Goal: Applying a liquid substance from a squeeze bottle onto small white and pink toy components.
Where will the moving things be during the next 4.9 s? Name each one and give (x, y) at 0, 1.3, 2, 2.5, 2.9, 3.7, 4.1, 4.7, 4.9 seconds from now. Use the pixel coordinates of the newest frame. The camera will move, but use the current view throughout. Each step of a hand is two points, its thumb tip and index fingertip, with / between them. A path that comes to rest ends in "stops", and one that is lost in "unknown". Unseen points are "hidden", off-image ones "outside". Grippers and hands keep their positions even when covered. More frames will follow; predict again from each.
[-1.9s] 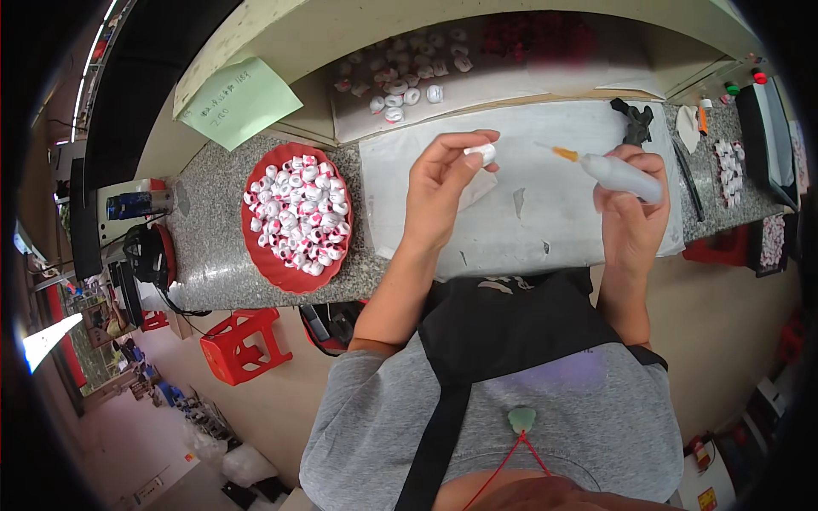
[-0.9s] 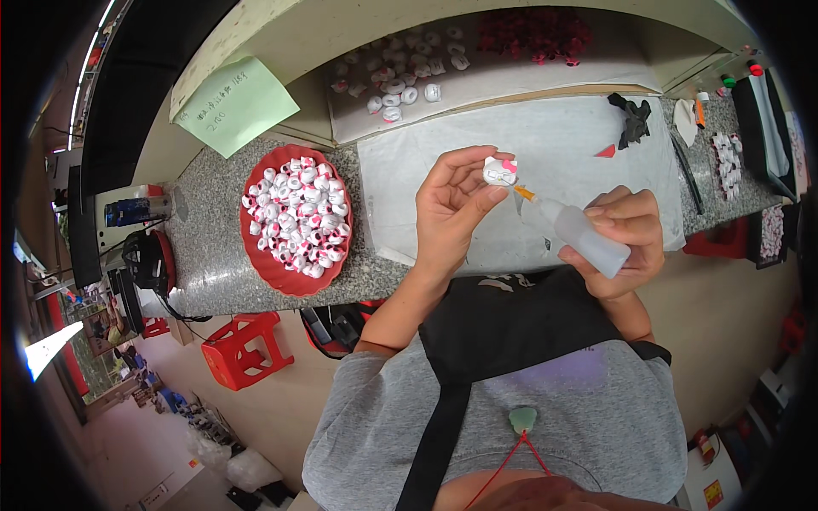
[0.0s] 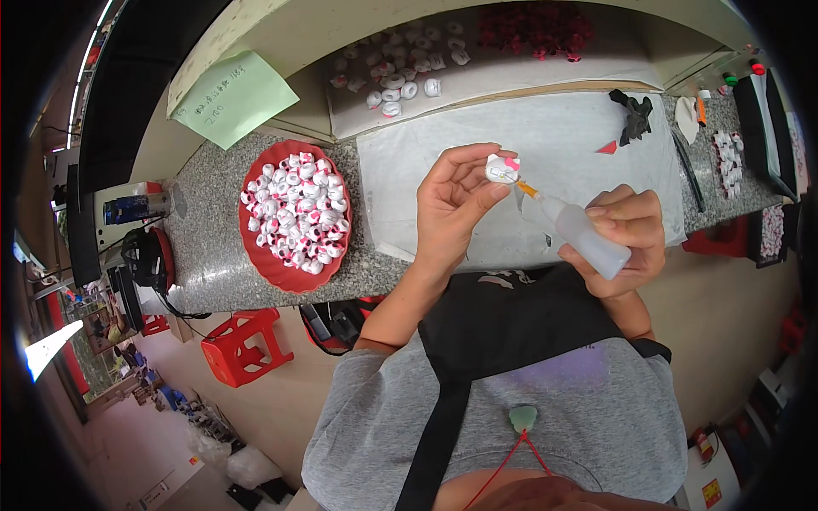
translucent squeeze bottle with orange needle tip: (588, 238) (576, 106) (540, 124) (584, 156) (587, 178) (572, 194) (570, 192) (567, 199) (549, 198)
white toy cat head with pink bow: (502, 169) (404, 146) (478, 144) (492, 154) (509, 163) (523, 197) (522, 191) (517, 204) (500, 203)
tiny pink toy sunglasses: hidden hidden (498, 131) (532, 147) (521, 182) (525, 209) (525, 204) (514, 215) (500, 212)
left hand: (505, 191)/(492, 146) (415, 165)/(388, 132) (479, 161)/(461, 126) (498, 173)/(482, 138) (508, 183)/(507, 151) (514, 214)/(516, 185) (511, 209)/(513, 175) (513, 220)/(510, 190) (495, 218)/(491, 193)
right hand: (557, 249)/(603, 226) (565, 116)/(572, 96) (518, 125)/(521, 117) (544, 157)/(548, 152) (542, 186)/(547, 178) (527, 213)/(526, 180) (528, 206)/(524, 175) (528, 216)/(519, 185) (507, 216)/(498, 186)

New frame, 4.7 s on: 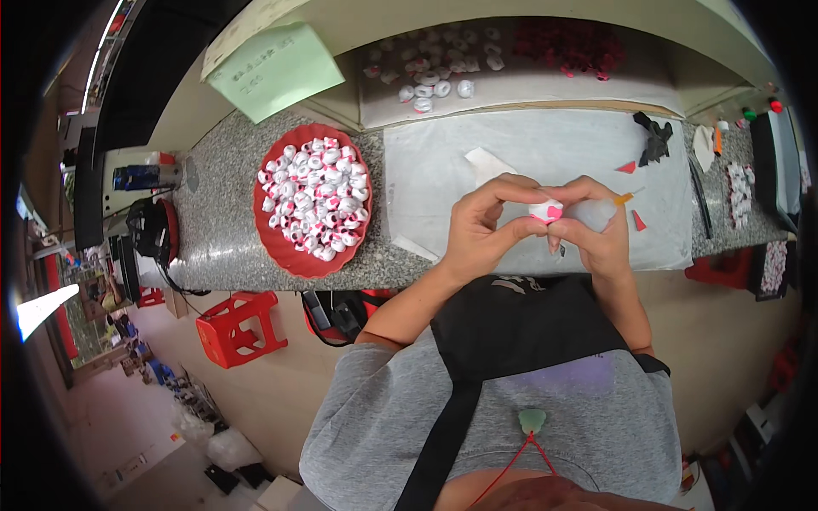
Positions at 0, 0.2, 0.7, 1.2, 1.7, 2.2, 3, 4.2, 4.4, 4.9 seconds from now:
translucent squeeze bottle with orange needle tip: (593, 212) (577, 209) (572, 178) (620, 179) (628, 230) (613, 247) (616, 250) (615, 246) (613, 243) (606, 244)
white toy cat head with pink bow: (546, 211) (530, 207) hidden hidden hidden hidden hidden hidden hidden hidden
white toy cat head with pink bow: (465, 88) (465, 88) (465, 88) (507, 115) (530, 168) (532, 171) (535, 177) stops
left hand: (541, 226)/(542, 197) (523, 222)/(522, 197) (432, 131)/(434, 110) (500, 119)/(508, 107) (531, 187)/(526, 148) unknown
right hand: (555, 223)/(550, 193) (535, 221)/(530, 191) (561, 193)/(562, 153) (622, 195)/(620, 165) (599, 240)/(646, 220) (576, 258)/(630, 238) (585, 260)/(632, 239) (585, 259)/(629, 237) (584, 255)/(628, 236) (577, 254)/(620, 235)

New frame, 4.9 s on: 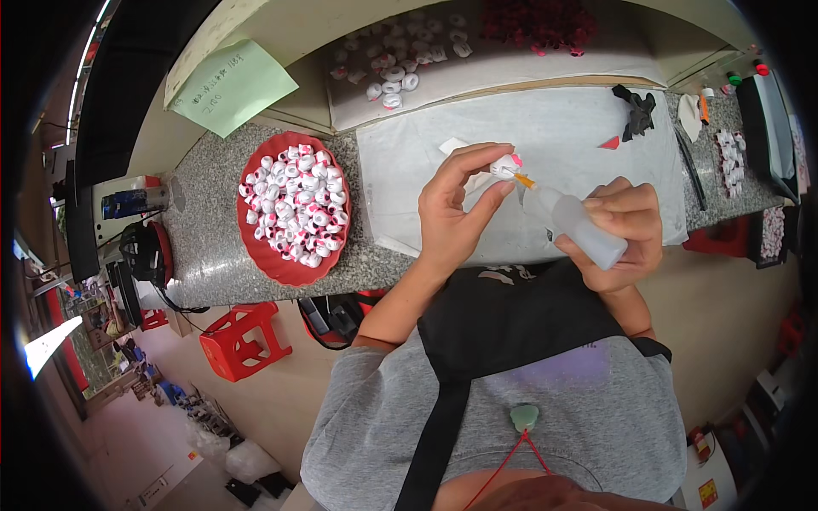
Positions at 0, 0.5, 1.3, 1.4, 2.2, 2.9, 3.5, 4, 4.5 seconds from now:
translucent squeeze bottle with orange needle tip: (584, 227) (587, 229) (582, 110) (572, 71) (555, 144) (608, 174) (588, 172) (574, 186) (577, 195)
white toy cat head with pink bow: (506, 166) (501, 163) (431, 138) (426, 139) (492, 144) (508, 153) (526, 163) (527, 181) (528, 191)
tiny pink toy sunglasses: hidden hidden hidden hidden (504, 128) (551, 175) (526, 174) (529, 193) (529, 204)
left hand: (509, 187)/(503, 149) (505, 184)/(500, 147) (440, 160)/(419, 123) (435, 157)/(410, 122) (497, 164)/(484, 127) (509, 172)/(494, 129) (524, 183)/(524, 147) (519, 199)/(521, 168) (518, 205)/(521, 181)
right hand: (554, 240)/(598, 216) (557, 242)/(598, 216) (571, 121)/(579, 101) (555, 79)/(558, 61) (524, 141)/(520, 135) (568, 177)/(575, 171) (546, 178)/(552, 169) (530, 200)/(527, 163) (533, 205)/(528, 173)

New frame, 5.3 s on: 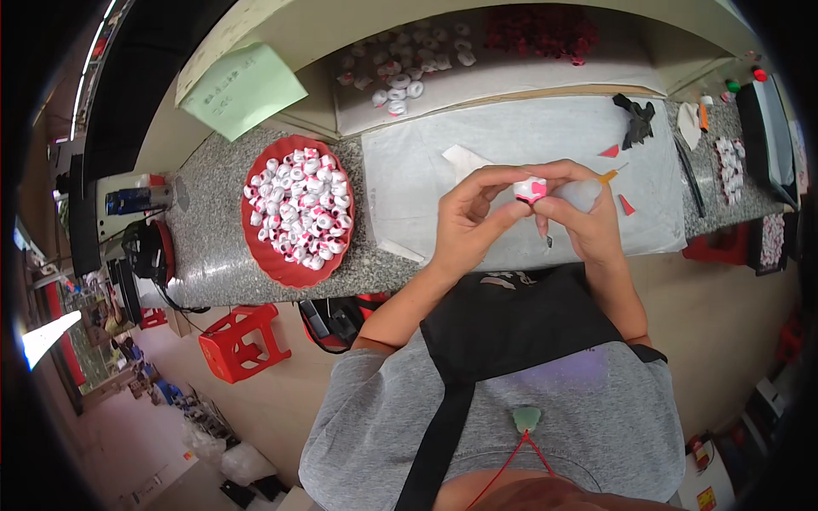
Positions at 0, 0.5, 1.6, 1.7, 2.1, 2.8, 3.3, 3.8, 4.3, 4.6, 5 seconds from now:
translucent squeeze bottle with orange needle tip: (580, 193) (534, 188) (623, 169) (631, 187) (591, 243) (589, 247) (590, 246) (587, 245) (592, 239) (599, 211) (544, 49)
white toy cat head with pink bow: (529, 189) (489, 190) hidden hidden hidden hidden hidden hidden hidden hidden hidden
white toy cat head with pink bow: (396, 107) (396, 107) (478, 145) (491, 160) (497, 170) (499, 172) (503, 175) (509, 181) (503, 176) (457, 154) (411, 157)
tiny pink toy sunglasses: (528, 201) (492, 199) hidden hidden hidden hidden hidden hidden hidden hidden hidden
left hand: (526, 212)/(524, 176) (486, 208)/(483, 186) (476, 160)/(474, 133) (488, 172)/(483, 141) (500, 191)/(488, 149) (503, 192)/(490, 151) (506, 196)/(494, 155) (517, 202)/(505, 161) (507, 196)/(497, 156) (463, 173)/(449, 136) (416, 171)/(396, 142)
right hand: (541, 206)/(530, 175) (497, 204)/(487, 173) (617, 185)/(628, 156) (619, 199)/(641, 169) (558, 259)/(605, 229) (560, 258)/(601, 234) (554, 260)/(603, 234) (557, 255)/(600, 232) (555, 252)/(603, 227) (572, 220)/(612, 189) (538, 57)/(538, 42)

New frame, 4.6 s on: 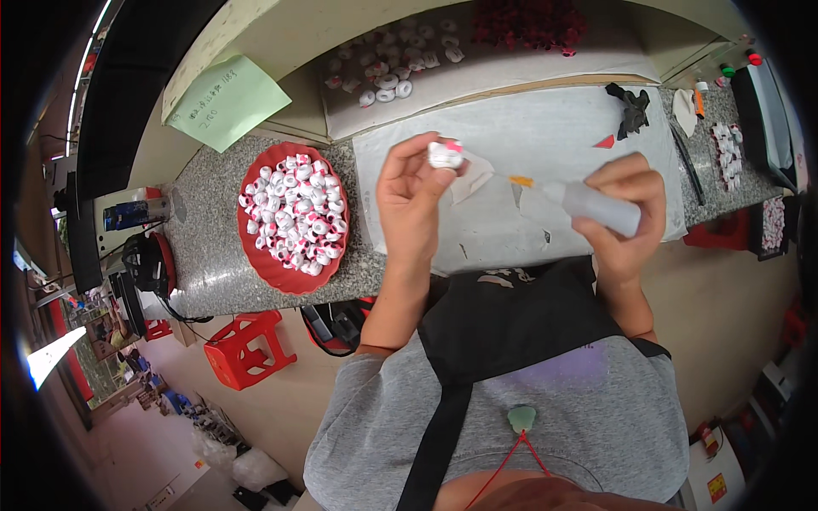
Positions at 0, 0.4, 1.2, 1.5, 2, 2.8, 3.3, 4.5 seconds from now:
translucent squeeze bottle with orange needle tip: (593, 206) (531, 41) (553, 133) (571, 148) (573, 168) (560, 184) (559, 183) (496, 204)
white toy cat head with pink bow: (445, 155) (400, 160) (502, 159) (503, 171) (508, 168) (516, 191) (514, 193) (438, 211)
tiny pink toy sunglasses: hidden hidden (505, 140) (519, 161) (512, 182) (515, 203) (513, 205) (443, 219)
left hand: (453, 173)/(436, 136) (405, 174)/(383, 146) (508, 178)/(495, 141) (506, 187)/(495, 148) (509, 185)/(502, 158) (508, 205)/(507, 177) (506, 209)/(505, 180) (433, 222)/(421, 205)
right hand: (566, 216)/(605, 182) (526, 50)/(524, 34) (516, 145)/(518, 139) (536, 158)/(539, 154) (531, 181)/(539, 175) (519, 210)/(517, 174) (519, 213)/(514, 178) (477, 222)/(462, 191)

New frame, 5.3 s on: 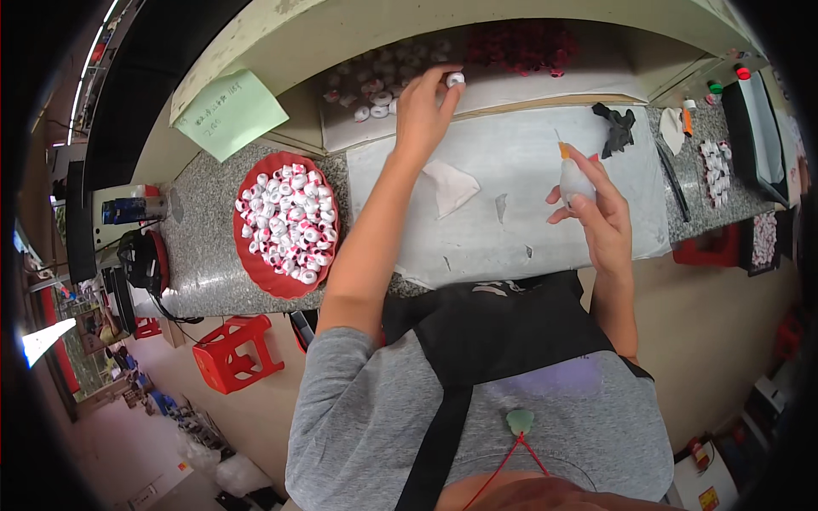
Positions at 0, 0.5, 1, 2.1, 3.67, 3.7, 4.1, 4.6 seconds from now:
translucent squeeze bottle with orange needle tip: (575, 183) (570, 228) (548, 248) (551, 255) (485, 55) (486, 55) (527, 137) (539, 187)
white toy cat head with pink bow: (455, 80) (455, 179) (465, 185) (467, 187) (372, 185) (372, 186) (421, 170) (491, 177)
tiny pink toy sunglasses: hidden hidden hidden hidden hidden hidden (491, 135) (502, 171)
left hand: (456, 91)/(458, 76) (458, 195)/(441, 157) (470, 205)/(453, 165) (474, 208)/(457, 167) (383, 199)/(358, 172) (382, 199)/(357, 172) (429, 187)/(410, 155) (495, 194)/(483, 160)
right hand: (577, 198)/(570, 158) (546, 247)/(586, 215) (520, 264)/(559, 237) (525, 268)/(562, 244) (490, 60)/(483, 44) (491, 61)/(483, 46) (499, 141)/(498, 136) (511, 181)/(511, 175)

